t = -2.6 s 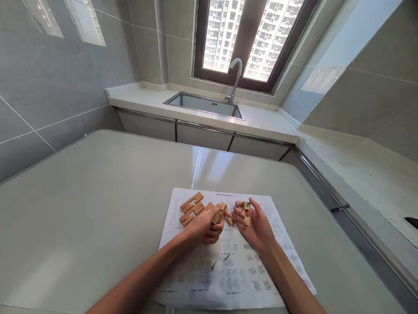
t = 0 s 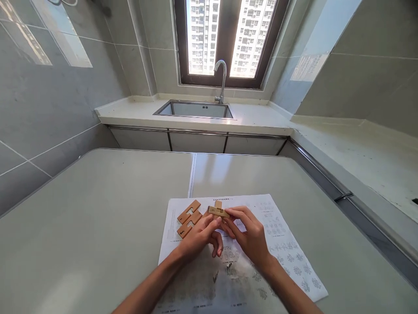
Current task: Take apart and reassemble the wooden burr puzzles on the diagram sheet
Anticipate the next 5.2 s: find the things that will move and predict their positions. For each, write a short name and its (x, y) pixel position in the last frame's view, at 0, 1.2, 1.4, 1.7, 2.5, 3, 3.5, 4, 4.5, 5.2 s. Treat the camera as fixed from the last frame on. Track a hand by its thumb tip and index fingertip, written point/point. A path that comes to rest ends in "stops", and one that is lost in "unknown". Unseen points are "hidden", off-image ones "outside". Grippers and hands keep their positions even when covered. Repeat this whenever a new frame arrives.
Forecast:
light notched wooden bar: (218, 206) (221, 210) (223, 208) (218, 204) (224, 227) (231, 253) (228, 269) (221, 280) (195, 268) (187, 295)
light notched wooden bar: (219, 213) (221, 212) (222, 212) (222, 209) (222, 205) (246, 231) (252, 251) (247, 264) (222, 273) (204, 298)
left hand: (223, 218)/(226, 227) (228, 220)/(227, 240) (229, 221)/(229, 232) (226, 216)/(226, 226) (228, 234)/(213, 221) (239, 269)/(228, 243) (237, 281)/(226, 270) (226, 279)/(223, 269) (191, 272)/(192, 256) (188, 285)/(193, 251)
right hand: (229, 219)/(224, 212) (229, 215)/(226, 213) (233, 210)/(226, 213) (232, 212)/(227, 209) (230, 206)/(226, 208) (255, 237)/(246, 237) (267, 266)/(255, 259) (261, 274)/(250, 258) (239, 281)/(227, 266) (224, 304)/(212, 285)

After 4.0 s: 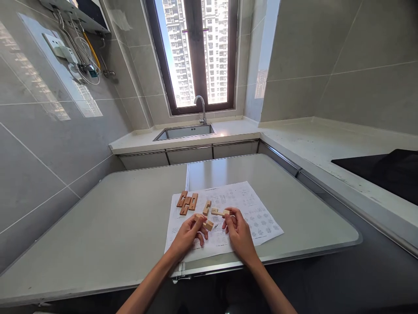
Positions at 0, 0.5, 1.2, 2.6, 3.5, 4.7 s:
light notched wooden bar: (204, 222) (190, 222) (185, 240) (193, 243) (193, 246) (184, 242)
light notched wooden bar: (220, 213) (205, 219) (193, 234) (192, 241) (191, 241) (183, 240)
light notched wooden bar: (207, 208) (207, 208) (207, 208) (207, 208) (207, 208) (206, 224)
left hand: (204, 216)/(208, 222) (185, 218)/(188, 219) (185, 228)/(189, 217) (202, 250)/(199, 228) (203, 255)/(198, 228) (197, 245)/(190, 226)
right hand: (226, 213)/(224, 212) (213, 217)/(210, 218) (205, 229)/(201, 229) (201, 234)/(199, 231) (201, 234)/(201, 229) (200, 243)/(202, 235)

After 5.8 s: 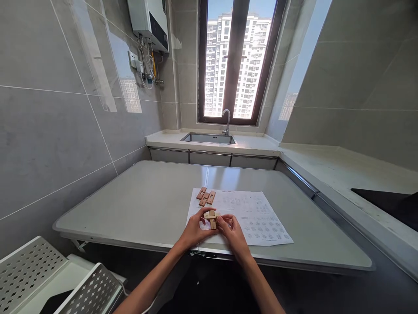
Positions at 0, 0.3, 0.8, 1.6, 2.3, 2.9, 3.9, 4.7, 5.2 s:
light notched wooden bar: (213, 220) (215, 221) (210, 218) (256, 202) (266, 201) stops
light notched wooden bar: (211, 215) (215, 219) (208, 219) (256, 201) (266, 200) stops
light notched wooden bar: (217, 219) (216, 221) (212, 219) (257, 203) (266, 201) stops
flat brown notched wooden piece: (201, 193) (201, 193) (201, 193) (201, 193) hidden hidden (217, 208) (205, 211) (210, 211)
flat brown notched wooden piece: (204, 199) (204, 199) (204, 199) (204, 199) (207, 196) hidden (210, 223) (210, 223) (213, 220)
flat brown slotted wooden piece: (211, 197) (211, 197) (211, 197) (211, 197) (212, 196) (217, 219) (227, 212) stops
left hand: (219, 231)/(215, 211) (219, 234)/(218, 214) (218, 233)/(214, 211) (214, 227)/(214, 221) (215, 205)/(214, 196) (216, 218)/(218, 210) (211, 205)/(211, 214) (200, 212)/(198, 214) (215, 223)/(208, 226)
right hand: (220, 217)/(221, 218) (217, 221)/(222, 215) (217, 218)/(215, 223) (263, 197)/(263, 206) (249, 218)/(248, 220) (249, 218)/(247, 221) (226, 222)/(233, 204) (227, 226)/(233, 207) (227, 228)/(232, 209)

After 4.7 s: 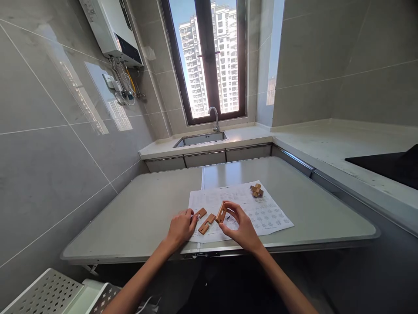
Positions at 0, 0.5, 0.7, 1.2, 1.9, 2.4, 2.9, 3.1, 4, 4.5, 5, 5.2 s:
flat brown notched wooden piece: (207, 224) (209, 221) (210, 216) (207, 220) (207, 222) (206, 226) (205, 224) (205, 225) (202, 231) (200, 234) (199, 238) (200, 239)
flat brown slotted wooden piece: (221, 213) (221, 214) (221, 213) (217, 216) (217, 218) (216, 219) (215, 222) (214, 224) (209, 230) (208, 234) (208, 239) (209, 239)
left hand: (197, 216)/(196, 218) (211, 223)/(206, 228) (207, 214)/(206, 224) (205, 216)/(203, 224) (203, 218)/(199, 226) (203, 221)/(200, 229) (202, 221)/(196, 231) (201, 221)/(199, 230) (197, 225)/(198, 233) (197, 227)/(197, 235) (197, 231)/(199, 240) (198, 232)/(199, 241)
right hand: (221, 224)/(224, 205) (221, 227)/(223, 207) (222, 227)/(224, 206) (219, 233)/(220, 208) (220, 236)/(220, 208) (220, 238)/(219, 210) (218, 241)/(218, 212) (219, 245)/(216, 217) (215, 253)/(211, 220) (213, 256)/(208, 224) (213, 265)/(208, 228) (213, 265)/(208, 229)

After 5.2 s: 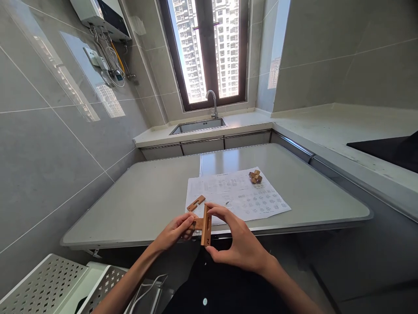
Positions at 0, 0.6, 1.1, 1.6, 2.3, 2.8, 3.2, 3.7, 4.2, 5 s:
flat brown notched wooden piece: (196, 203) (196, 203) (196, 203) (196, 203) (196, 203) (194, 204) (207, 196) (198, 202) (196, 202) (195, 206)
flat brown notched wooden piece: (197, 224) (213, 229) (215, 230) (214, 230) (181, 216) (178, 213) (182, 213) (189, 215) (190, 216) (194, 215)
flat brown slotted wooden piece: (206, 225) (215, 232) (217, 232) (217, 232) (183, 214) (177, 208) (180, 207) (185, 207) (186, 207) (196, 206)
left hand: (195, 218)/(197, 227) (213, 222)/(209, 236) (216, 223)/(209, 236) (216, 224)/(210, 237) (181, 216)/(183, 222) (178, 217)/(181, 211) (182, 213)/(184, 212) (190, 212)/(191, 213) (192, 210)/(194, 212) (196, 219)/(199, 225)
right hand: (211, 249)/(206, 215) (212, 256)/(212, 217) (215, 257)/(214, 219) (215, 258)/(214, 217) (203, 216)/(201, 202) (195, 207)/(194, 206) (203, 192)/(207, 198) (205, 197)/(201, 196) (205, 199)/(200, 198) (205, 207)/(202, 208)

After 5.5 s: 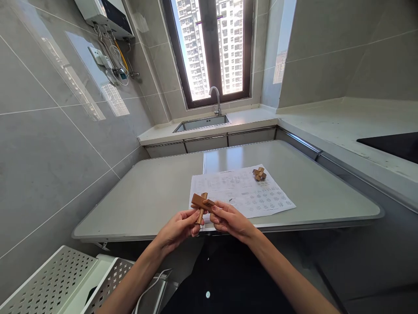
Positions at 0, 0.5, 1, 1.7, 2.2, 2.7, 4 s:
flat brown notched wooden piece: (203, 203) (202, 206) (204, 201) (245, 175) stops
flat brown notched wooden piece: (201, 210) (203, 212) (205, 205) (245, 176) stops
flat brown slotted wooden piece: (204, 202) (205, 204) (207, 199) (247, 175) stops
left hand: (204, 212)/(205, 220) (205, 214)/(208, 225) (202, 209)/(204, 222) (179, 201)/(180, 208) (182, 200)/(182, 208) (189, 186)/(190, 193) (193, 163)/(194, 169)
right hand: (211, 205)/(209, 210) (208, 207)/(204, 210) (211, 207)/(208, 213) (241, 170)/(237, 170) (230, 187)/(233, 190) (238, 194)/(239, 197) (220, 174)/(222, 179)

